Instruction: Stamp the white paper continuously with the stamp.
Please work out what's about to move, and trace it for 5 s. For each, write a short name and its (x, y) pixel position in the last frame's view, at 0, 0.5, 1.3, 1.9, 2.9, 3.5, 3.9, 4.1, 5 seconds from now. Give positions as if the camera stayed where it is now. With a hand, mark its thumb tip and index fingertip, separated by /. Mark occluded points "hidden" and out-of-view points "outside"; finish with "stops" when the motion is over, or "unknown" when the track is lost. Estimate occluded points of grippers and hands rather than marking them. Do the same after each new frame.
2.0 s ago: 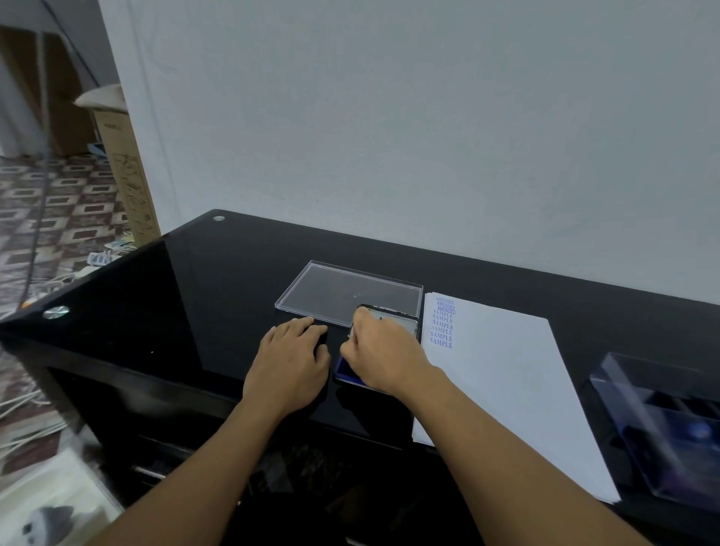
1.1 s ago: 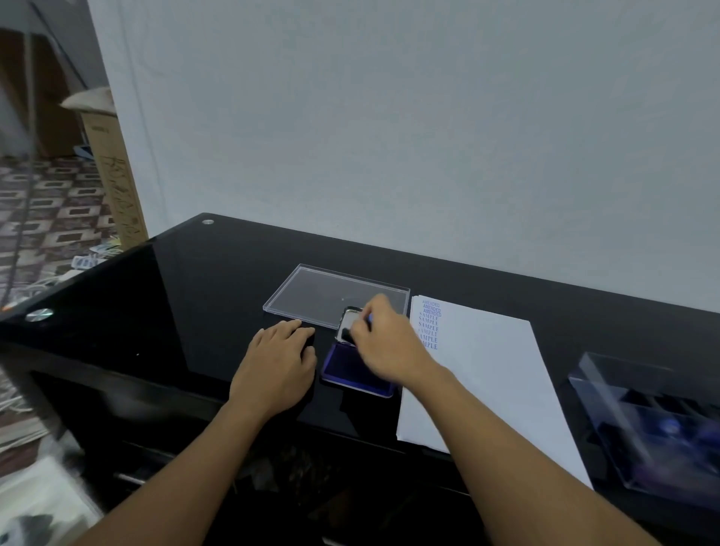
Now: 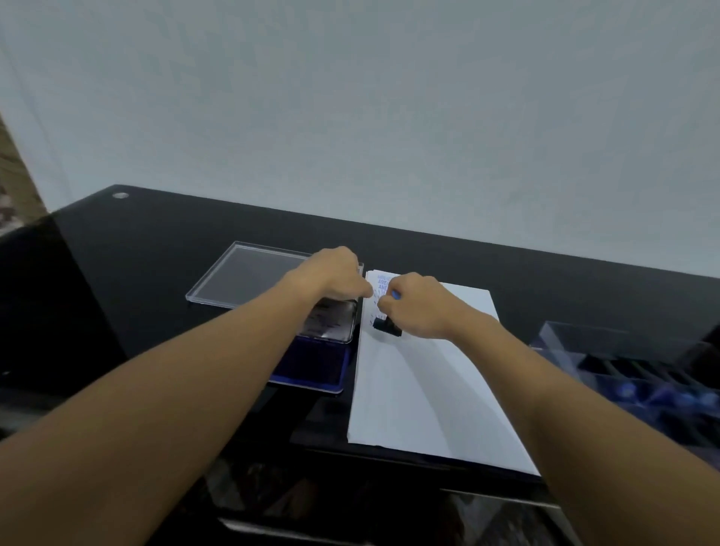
black rubber stamp with blue handle: (389, 321) (383, 321) (378, 318) (378, 317) (378, 317) (390, 295) (420, 252) (422, 252) (343, 308)
left hand: (368, 290)/(352, 285) (367, 310)/(341, 298) (369, 309)/(347, 296) (368, 309)/(348, 298) (370, 307)/(348, 301) (353, 272)/(345, 274) (348, 257)/(343, 259) (348, 255)/(341, 253) (276, 299)/(268, 274)
right hand: (387, 300)/(402, 310) (377, 305)/(401, 310) (373, 310)/(387, 316) (374, 311)/(391, 317) (374, 310)/(391, 316) (388, 284)/(397, 292) (406, 253)/(415, 256) (408, 254)/(415, 257) (340, 298)/(350, 303)

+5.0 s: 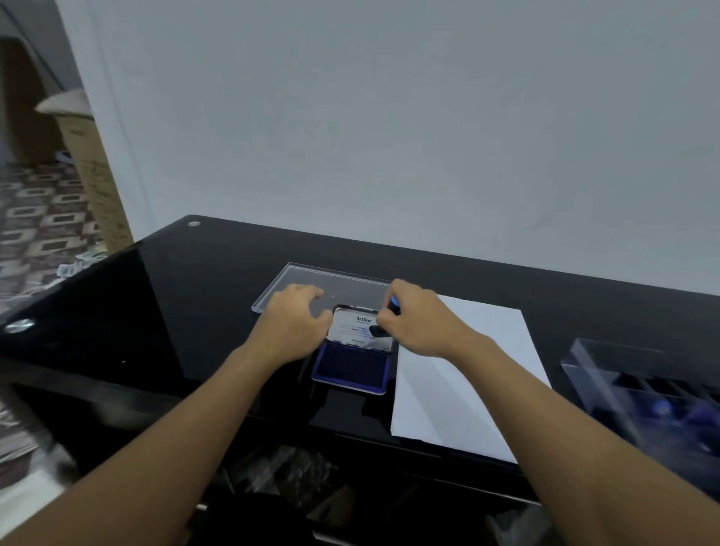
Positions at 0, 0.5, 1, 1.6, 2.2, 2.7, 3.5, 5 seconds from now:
black rubber stamp with blue handle: (386, 319) (352, 325) (336, 333) hidden hidden hidden hidden hidden
left hand: (328, 310)/(320, 289) (305, 334)/(300, 310) (303, 343)/(299, 323) (302, 343)/(298, 325) (302, 344)/(298, 324) (303, 344)/(299, 324) (302, 344)/(298, 323) (302, 335)/(302, 328)
right hand: (383, 310)/(391, 314) (347, 313)/(352, 325) (328, 332)/(336, 339) stops

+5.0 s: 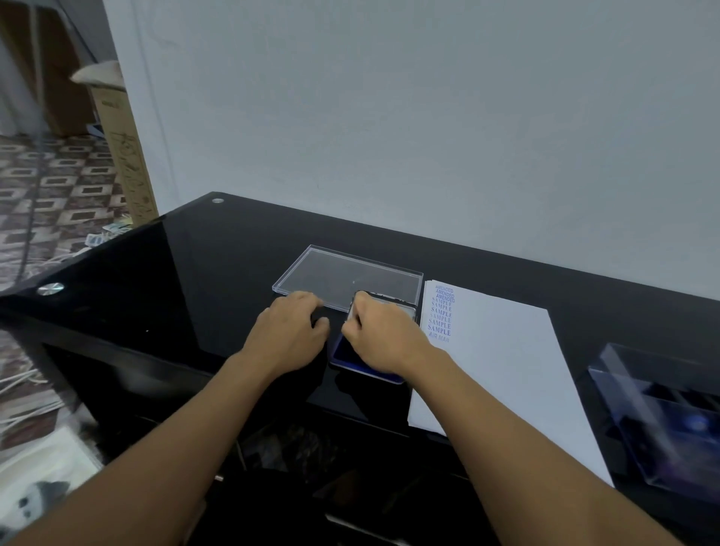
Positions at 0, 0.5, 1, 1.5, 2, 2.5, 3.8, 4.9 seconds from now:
black rubber stamp with blue handle: hidden (422, 302) (451, 304) (453, 327) (442, 333) (439, 334) (429, 340) (429, 340)
left hand: (323, 319)/(322, 312) (358, 273)/(356, 261) (407, 270)/(407, 264) (428, 300)/(414, 297) (433, 317)/(415, 301) (428, 322)/(413, 308) (422, 323)/(412, 312) (422, 319)/(413, 312)
right hand: (349, 316)/(359, 323) (424, 285)/(435, 300) (450, 286)/(455, 298) (456, 308)/(464, 317) (436, 315)/(451, 326) (432, 319)/(451, 328) stops

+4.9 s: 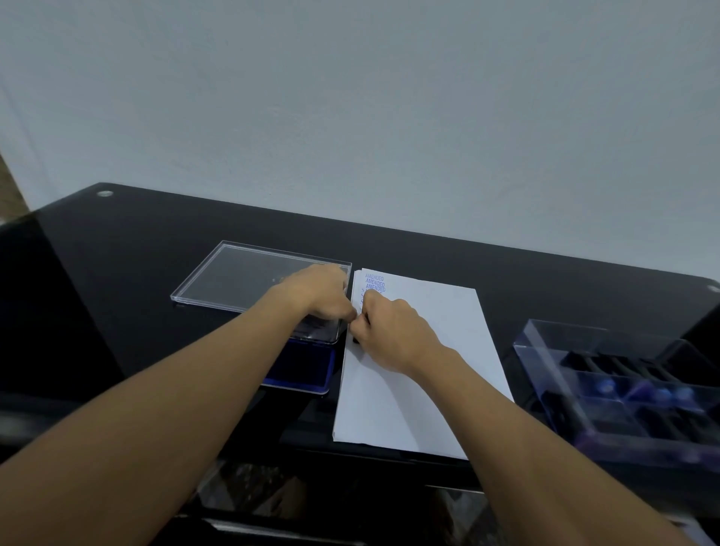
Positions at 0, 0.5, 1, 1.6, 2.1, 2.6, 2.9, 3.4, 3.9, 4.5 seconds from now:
black rubber stamp with blue handle: (357, 338) (357, 337) (380, 292) (390, 283) (341, 309) (284, 313) (271, 323) hidden hidden hidden
left hand: (350, 314)/(340, 306) (340, 288)/(334, 270) (336, 269)/(330, 251) (314, 268)/(308, 246) (261, 312)/(256, 296) (230, 332)/(221, 306) (229, 333)/(222, 309) stops
right hand: (357, 314)/(375, 321) (361, 318)/(376, 324) (382, 268)/(389, 274) (393, 272)/(395, 276) (345, 295)/(346, 300) (273, 318)/(278, 323) (253, 329)/(262, 331) (246, 335)/(261, 332) stops

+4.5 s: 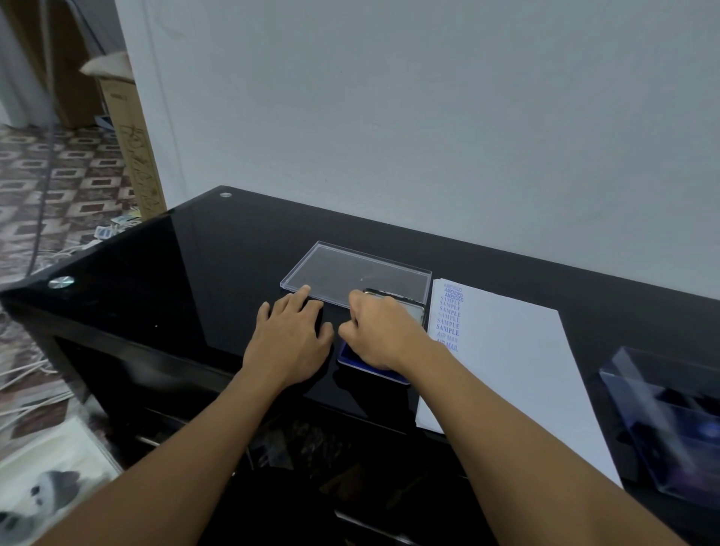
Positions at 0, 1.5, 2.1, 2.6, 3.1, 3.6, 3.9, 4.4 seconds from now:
left hand: (326, 321)/(320, 304) (326, 320)/(320, 303) (327, 320)/(321, 303) (326, 320)/(320, 303) (327, 321)/(320, 302) (325, 320)/(319, 301) (326, 320)/(320, 303) (334, 306)/(330, 284)

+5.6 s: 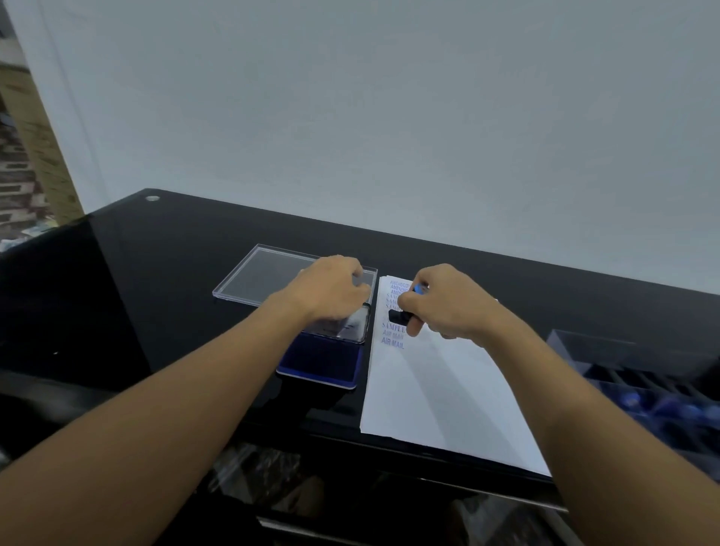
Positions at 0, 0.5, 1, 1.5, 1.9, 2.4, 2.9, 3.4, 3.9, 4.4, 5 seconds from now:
black rubber stamp with blue handle: (404, 312) (402, 338) (394, 338) (390, 342) (383, 347) stops
left hand: (367, 284)/(362, 269) (390, 318)/(372, 295) (386, 330)/(371, 305) (383, 328)/(371, 309) (378, 326)/(369, 311) (379, 323)/(374, 307) (376, 322)/(370, 310) (369, 324)/(370, 311) (376, 320)/(370, 311) (371, 321)/(368, 315) (364, 327)/(367, 319)
right hand: (409, 300)/(416, 306) (403, 316)/(413, 332) (391, 322)/(410, 333) (386, 323)/(408, 334) (382, 327)/(400, 335) (382, 326)/(396, 334) stops

